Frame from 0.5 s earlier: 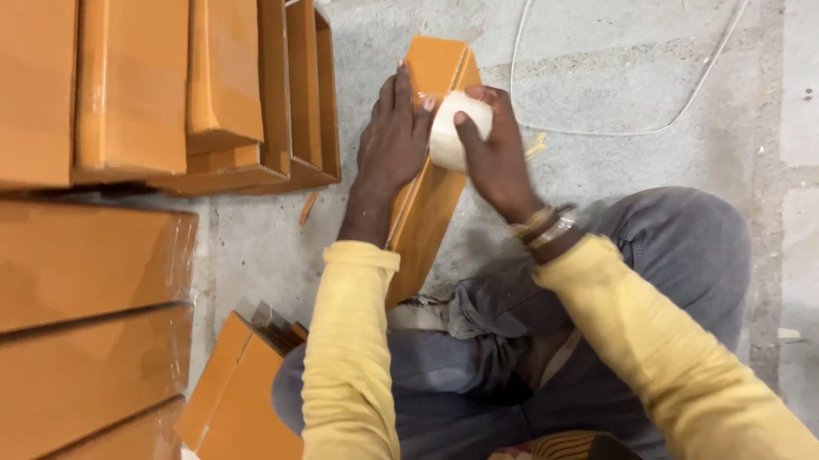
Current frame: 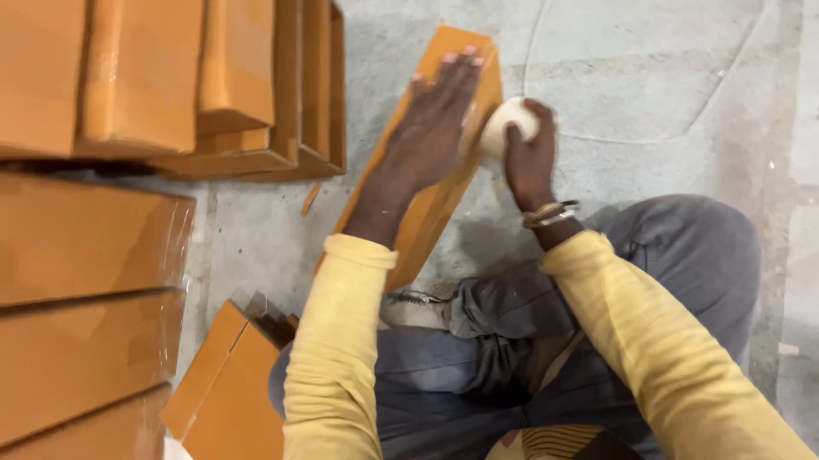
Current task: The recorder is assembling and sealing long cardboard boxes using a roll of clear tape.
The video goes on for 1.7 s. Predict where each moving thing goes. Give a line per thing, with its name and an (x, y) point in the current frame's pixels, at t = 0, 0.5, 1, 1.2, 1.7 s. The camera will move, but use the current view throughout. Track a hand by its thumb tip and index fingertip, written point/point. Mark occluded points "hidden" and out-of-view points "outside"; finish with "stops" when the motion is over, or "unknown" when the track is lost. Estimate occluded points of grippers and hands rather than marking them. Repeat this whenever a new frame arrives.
long orange cardboard box: (420, 166) (421, 156) (421, 156) (426, 151) (384, 155)
roll of clear tape: (509, 129) (420, 292) (372, 288) (393, 285) (384, 265)
left hand: (463, 121)/(473, 58) (417, 273)/(414, 250) (313, 208)/(306, 197) (345, 219)/(331, 207) (328, 206)/(360, 220)
right hand: (516, 128)/(529, 108) (424, 272)/(413, 228) (361, 272)/(355, 246) (377, 260)/(382, 243) (380, 243)/(386, 236)

